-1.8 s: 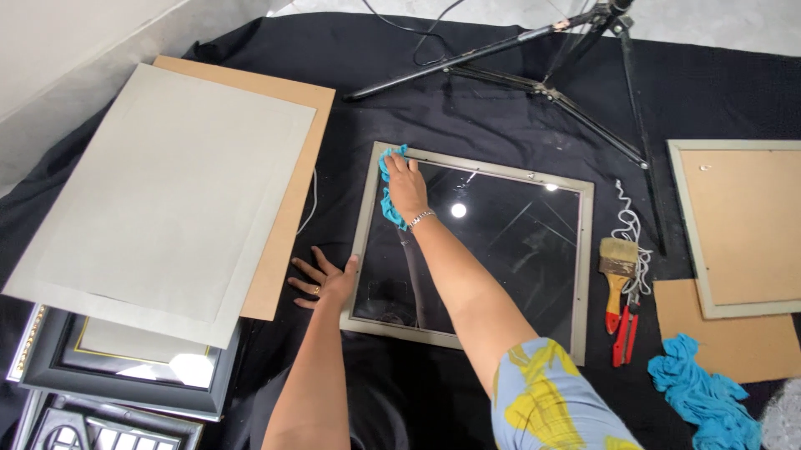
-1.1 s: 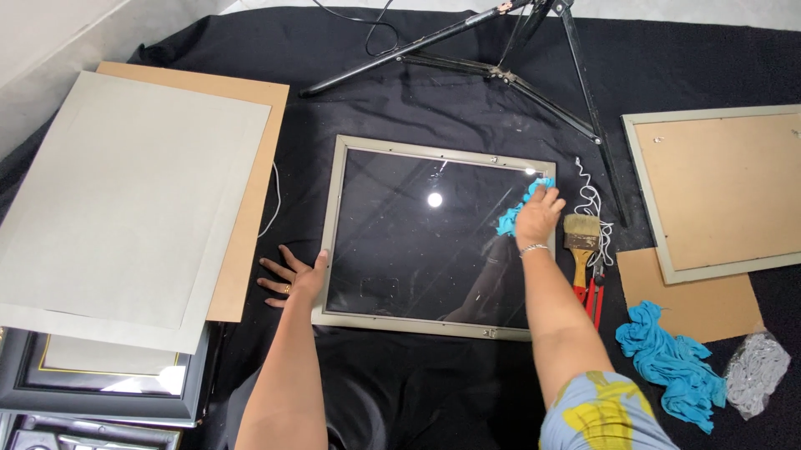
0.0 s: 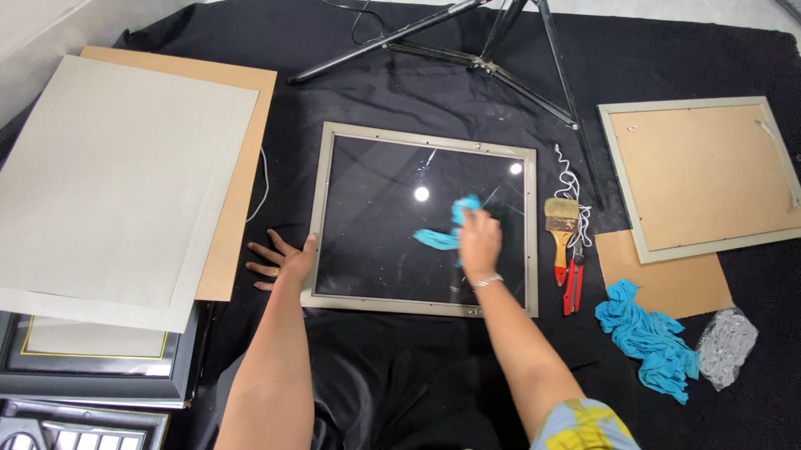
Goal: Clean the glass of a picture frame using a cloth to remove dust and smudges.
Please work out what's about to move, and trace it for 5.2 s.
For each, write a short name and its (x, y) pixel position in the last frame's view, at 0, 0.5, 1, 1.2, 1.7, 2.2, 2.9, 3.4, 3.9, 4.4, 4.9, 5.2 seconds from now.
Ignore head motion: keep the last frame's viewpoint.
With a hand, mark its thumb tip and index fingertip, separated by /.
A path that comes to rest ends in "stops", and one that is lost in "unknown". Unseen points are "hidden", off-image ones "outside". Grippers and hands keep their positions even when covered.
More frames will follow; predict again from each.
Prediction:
small blue wiping cloth: (456, 224) (478, 237) (342, 244) (358, 239) (506, 254) (339, 252) (515, 266) (398, 254) (342, 258) (343, 269) (413, 278) (464, 283)
right hand: (467, 229)/(463, 210) (472, 235)/(484, 223) (319, 247)/(318, 230) (361, 247)/(351, 237) (486, 258)/(507, 247) (324, 268)/(323, 244) (513, 285)/(519, 260) (388, 276)/(388, 255) (331, 269)/(325, 269) (361, 283)/(345, 293) (430, 291)/(417, 299) (476, 293)/(464, 300)

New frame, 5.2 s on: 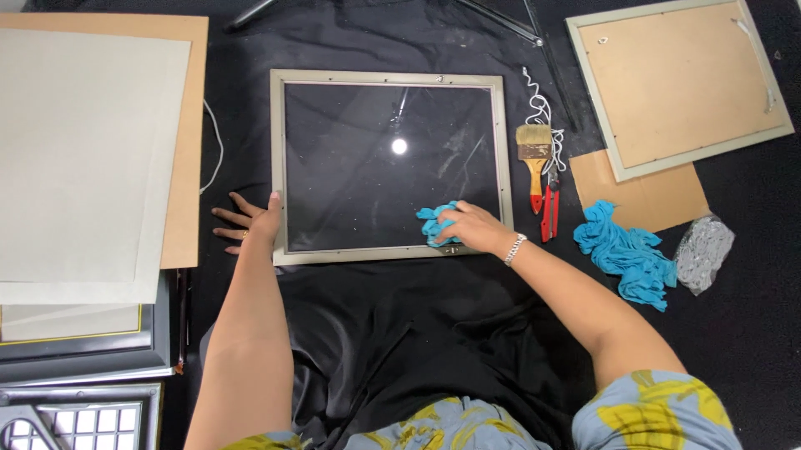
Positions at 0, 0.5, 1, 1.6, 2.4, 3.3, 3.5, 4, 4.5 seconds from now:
small blue wiping cloth: (438, 224) (490, 222) (342, 210) (410, 171) (353, 159) (488, 128) (470, 135) (303, 126) (340, 107)
right hand: (451, 233)/(440, 241) (497, 228)/(491, 234) (334, 223)/(324, 223) (415, 184)/(407, 169) (339, 165)/(340, 149) (487, 137)/(491, 126) (461, 134)/(466, 122) (292, 130)/(287, 121) (341, 116)/(338, 103)

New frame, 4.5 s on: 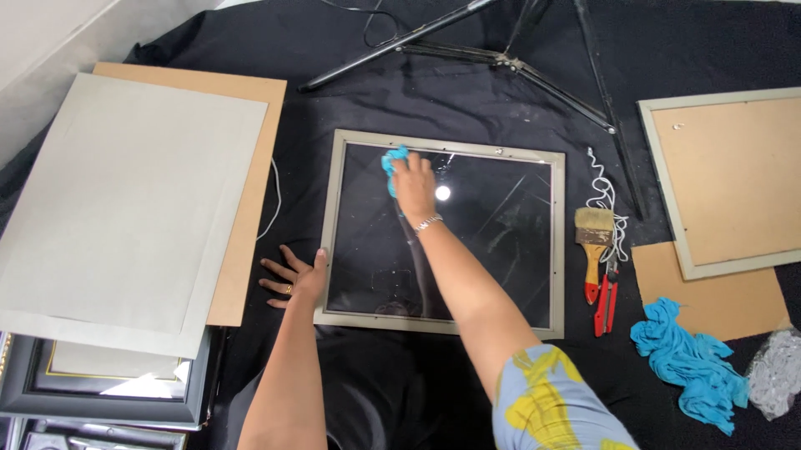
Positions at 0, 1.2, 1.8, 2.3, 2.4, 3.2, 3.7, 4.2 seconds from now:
small blue wiping cloth: (397, 167) (532, 180) (422, 165) (347, 161) (350, 176) (355, 302) (332, 273) (350, 194)
right hand: (396, 176)/(395, 165) (538, 174)/(546, 170) (418, 162)/(424, 158) (336, 174)/(338, 157) (337, 190)/(337, 174) (331, 316)/(331, 311) (329, 293)/(323, 287) (346, 189)/(339, 187)

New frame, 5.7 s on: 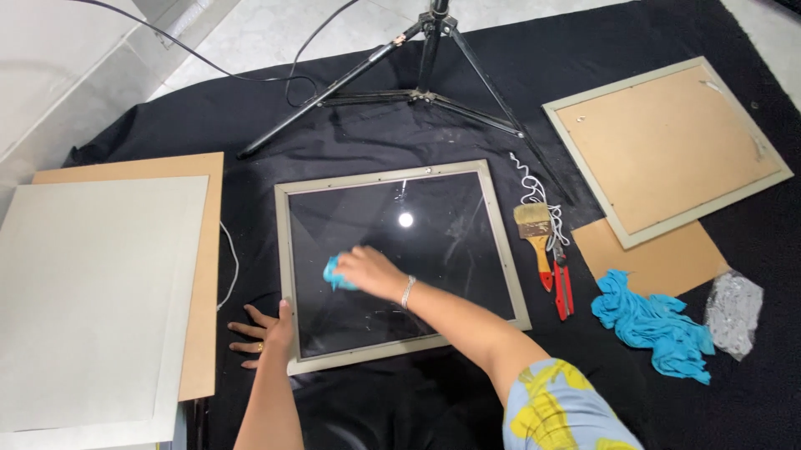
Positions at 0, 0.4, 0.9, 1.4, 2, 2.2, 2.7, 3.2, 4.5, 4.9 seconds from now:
small blue wiping cloth: (339, 271) (360, 191) (370, 278) (376, 316) (384, 192) (387, 218) (416, 324) (405, 206) (427, 259) (429, 188)
right hand: (341, 278)/(336, 274) (361, 193)/(358, 186) (376, 290)/(370, 281) (381, 319)/(377, 316) (383, 191)/(383, 184) (389, 228)/(386, 219) (428, 333)/(421, 332) (407, 204)/(407, 203) (433, 263)/(427, 259) (434, 184)/(430, 179)

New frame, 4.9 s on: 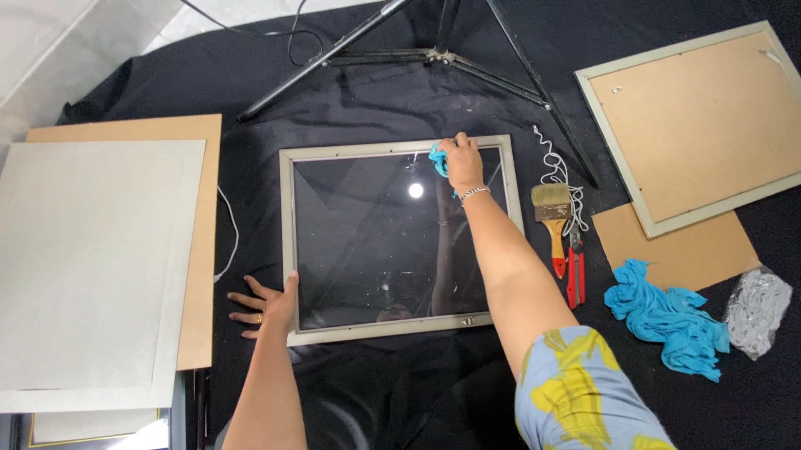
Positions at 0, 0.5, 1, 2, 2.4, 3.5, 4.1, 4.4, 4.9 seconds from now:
small blue wiping cloth: (442, 159) (452, 250) (464, 246) (485, 261) (484, 270) (483, 202) (494, 282) (491, 288) (362, 294)
left hand: (294, 272)/(245, 279) (293, 276)/(247, 280) (295, 275)/(247, 281) (293, 275)/(247, 280) (294, 275)/(247, 280) (292, 275)/(247, 281) (289, 276)/(244, 279) (291, 278)/(245, 278) (280, 288)/(249, 287)
right hand: (448, 155)/(443, 149) (461, 261)/(453, 255) (469, 245)/(464, 242) (492, 273)/(487, 264) (488, 263)/(489, 256) (490, 196)/(498, 193) (505, 277)/(515, 271) (499, 288)/(512, 280) (355, 297)/(373, 279)

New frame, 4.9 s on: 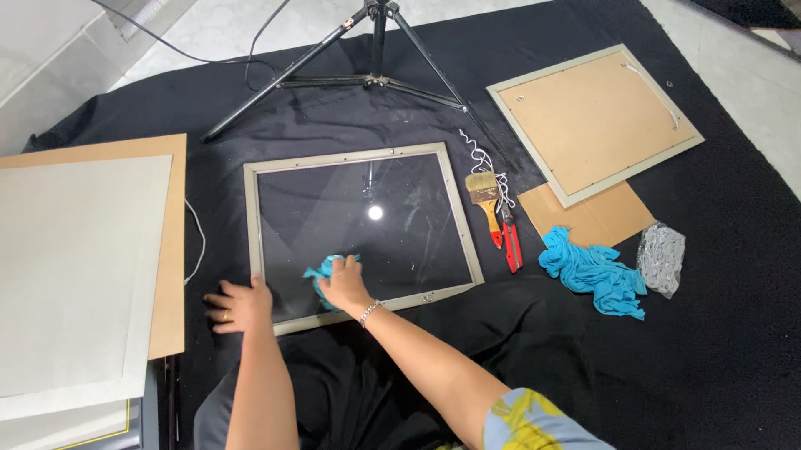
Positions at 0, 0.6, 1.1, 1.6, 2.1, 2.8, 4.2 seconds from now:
small blue wiping cloth: (327, 278) (333, 272) (303, 290) (432, 259) (445, 260) (296, 292) (428, 246)
left hand: (248, 282)/(217, 280) (341, 282)/(336, 262) (310, 293)/(307, 284) (441, 262)/(448, 257) (440, 270)/(449, 269) (293, 303)/(295, 291) (440, 243)/(445, 237)
right hand: (320, 280)/(335, 264) (479, 243)/(483, 238) (478, 238)/(478, 232) (480, 235)/(477, 235) (468, 234)/(474, 231) stops

